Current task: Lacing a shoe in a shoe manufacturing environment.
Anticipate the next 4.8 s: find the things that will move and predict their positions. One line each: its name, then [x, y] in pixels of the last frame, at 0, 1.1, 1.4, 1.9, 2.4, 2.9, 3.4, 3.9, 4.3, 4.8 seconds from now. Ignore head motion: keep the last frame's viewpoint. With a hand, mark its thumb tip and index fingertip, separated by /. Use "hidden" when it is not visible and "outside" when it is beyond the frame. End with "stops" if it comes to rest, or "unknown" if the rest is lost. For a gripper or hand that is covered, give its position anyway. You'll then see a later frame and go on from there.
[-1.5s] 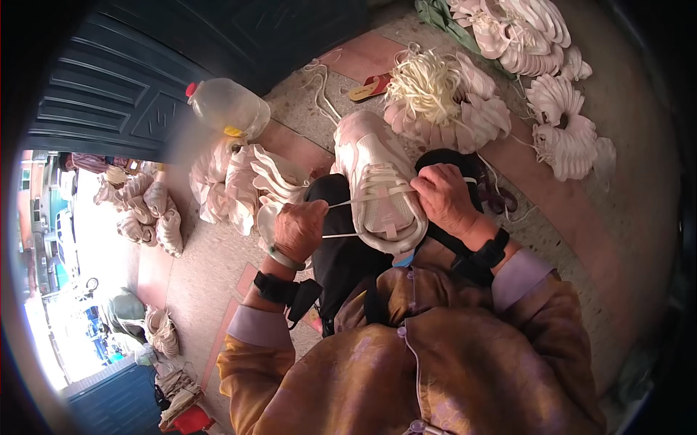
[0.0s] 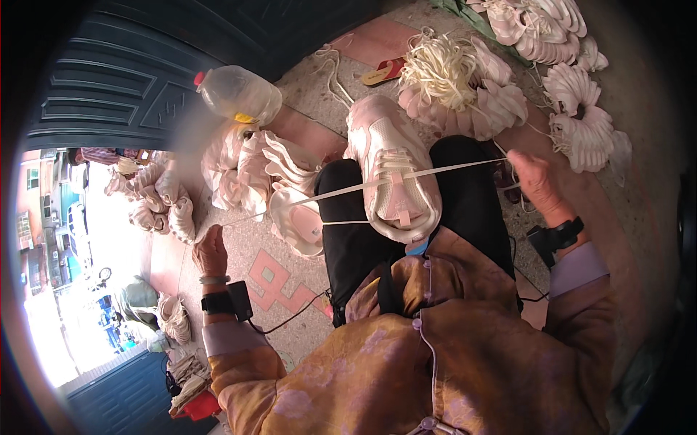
cream shoelace: [394, 176] [395, 175] [397, 175] [396, 175] [394, 175] [392, 173] [389, 168] [385, 169] [372, 174] [370, 175]
left hand: [220, 229]/[219, 228] [365, 191]/[369, 195] [358, 185]/[364, 188] [359, 188]/[364, 190] [363, 187]/[365, 194] [366, 179]/[366, 186] [382, 176]/[374, 176] [386, 202]/[372, 174] [379, 203]/[373, 180] [377, 201]/[379, 178]
right hand: [516, 161]/[512, 154] [442, 176]/[441, 184] [433, 171]/[430, 169] [430, 170]/[430, 174] [426, 175]/[425, 170] [416, 188]/[421, 182] [393, 192]/[393, 187] [392, 185]/[387, 176] [387, 186]/[385, 180] [390, 184]/[388, 184]

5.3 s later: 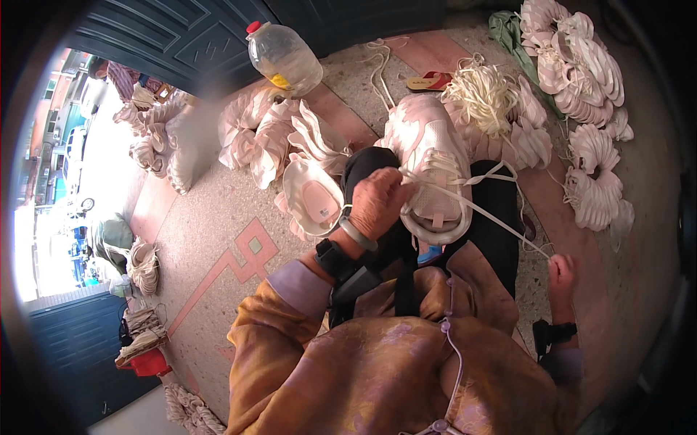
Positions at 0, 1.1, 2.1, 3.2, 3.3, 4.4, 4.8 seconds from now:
cream shoelace: [436, 181] [436, 177] [461, 184] [461, 185] [461, 186] [431, 181] [433, 179]
left hand: [405, 188]/[401, 181] [409, 166]/[403, 170] [447, 190]/[445, 182] [446, 190]/[446, 186] [445, 191]/[445, 186] [305, 191]/[302, 185] [371, 194]/[368, 186]
right hand: [552, 259]/[552, 259] [462, 220]/[474, 190] [462, 204]/[463, 185] [462, 209]/[466, 196] [463, 211]/[466, 199] [500, 222]/[507, 221] [550, 232]/[550, 230]

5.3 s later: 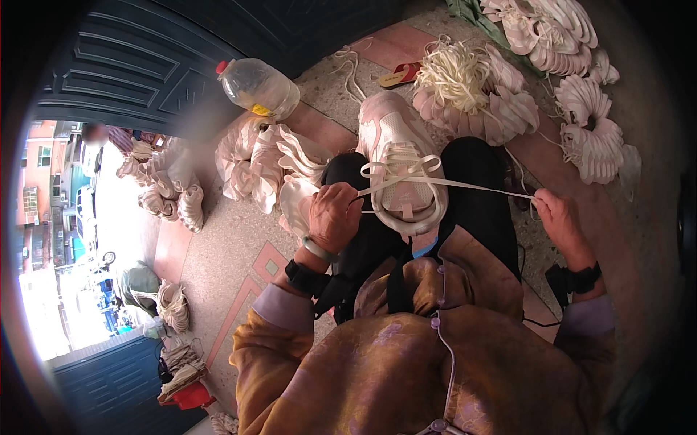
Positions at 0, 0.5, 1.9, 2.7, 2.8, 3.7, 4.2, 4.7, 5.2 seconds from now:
cream shoelace: [403, 171] [407, 171] [405, 185] [405, 167] stops
left hand: [359, 200]/[355, 195] [385, 195]/[385, 179] [428, 281]/[429, 277] [427, 230]/[441, 222] [429, 234]/[441, 226] [302, 184]/[306, 184] [353, 205]/[352, 207] [424, 197]/[430, 191] [420, 191]/[420, 199]
right hand: [538, 202]/[538, 199] [532, 184]/[534, 179] [445, 281]/[442, 269] [512, 148]/[513, 157] [492, 164]/[495, 171] [442, 171]/[441, 176] [437, 178]/[440, 179] [436, 179]/[439, 178] [449, 156]/[449, 165]

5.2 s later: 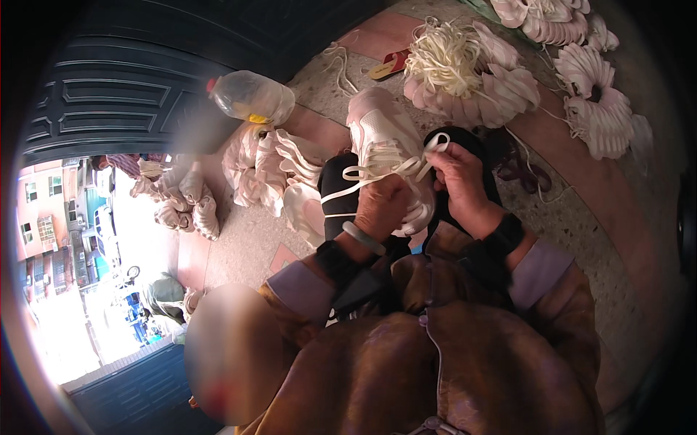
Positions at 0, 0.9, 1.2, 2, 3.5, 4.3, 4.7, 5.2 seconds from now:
left hand: [407, 190]/[408, 197] [357, 197]/[354, 182] [326, 198]/[327, 194] [279, 215]/[278, 215] [363, 173]/[361, 174] [365, 181]/[362, 176] [364, 179]/[361, 174] [370, 178]/[367, 175]
right hand: [431, 152]/[432, 160] [434, 176]/[438, 178] [428, 169]/[427, 164] [421, 142]/[421, 151] [390, 190]/[387, 199] [385, 191]/[382, 188] stops

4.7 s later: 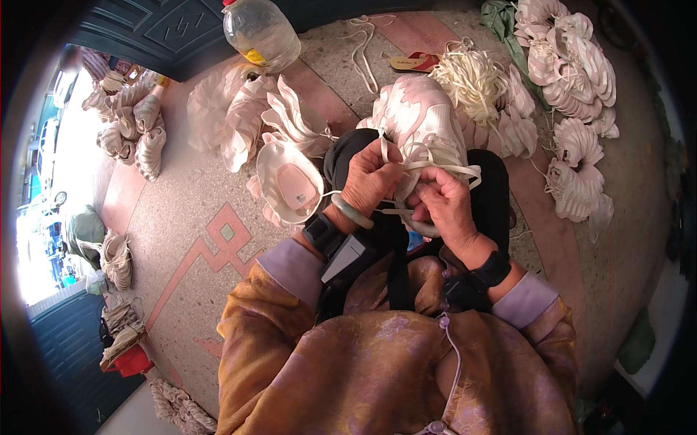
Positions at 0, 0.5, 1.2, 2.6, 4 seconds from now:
white and pink shoe upper: [291, 183] [291, 183] [291, 183] [281, 162] [237, 167]
left hand: [401, 167]/[401, 161] [404, 168]/[404, 164] [405, 160]/[407, 162] [263, 194]/[267, 201] [206, 220]/[225, 224]
right hand: [419, 186]/[413, 183] [419, 185]/[413, 182] [420, 186]/[418, 191] [504, 200]/[503, 212] [499, 204]/[496, 214]

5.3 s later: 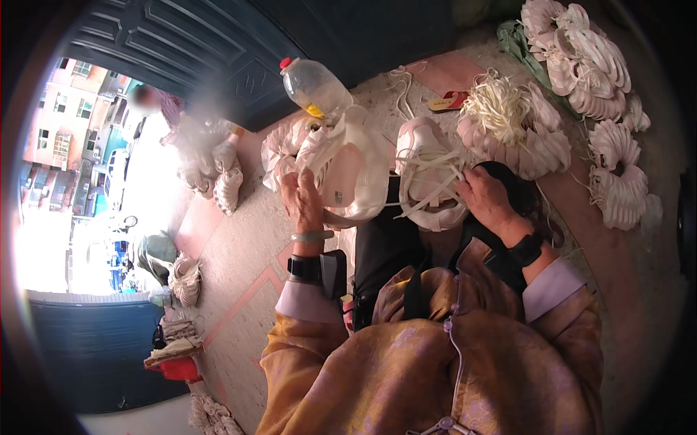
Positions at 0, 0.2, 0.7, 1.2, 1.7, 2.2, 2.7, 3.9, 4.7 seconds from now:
white and pink shoe upper: [430, 182] [433, 182] [432, 174] [431, 165] [430, 154] hidden hidden hidden hidden
white and pink shoe upper: [346, 169] [377, 183] [433, 182] [428, 187] [410, 196] [432, 186] [427, 182] [441, 178] [438, 195]
left hand: [306, 171]/[303, 176] [376, 184]/[351, 165] [459, 252]/[471, 239] [379, 201]/[381, 185] [359, 127]/[365, 132] [384, 180]/[385, 175] [395, 207]/[395, 194] [431, 191]/[421, 180] [422, 227]/[410, 182]
right hand: [459, 184]/[466, 179] [460, 189]/[465, 181] [455, 207]/[470, 183] [443, 224]/[462, 180] [436, 243]/[429, 197] [463, 230]/[472, 179] [454, 231]/[462, 179] [467, 211]/[475, 190] [517, 158]/[517, 159]

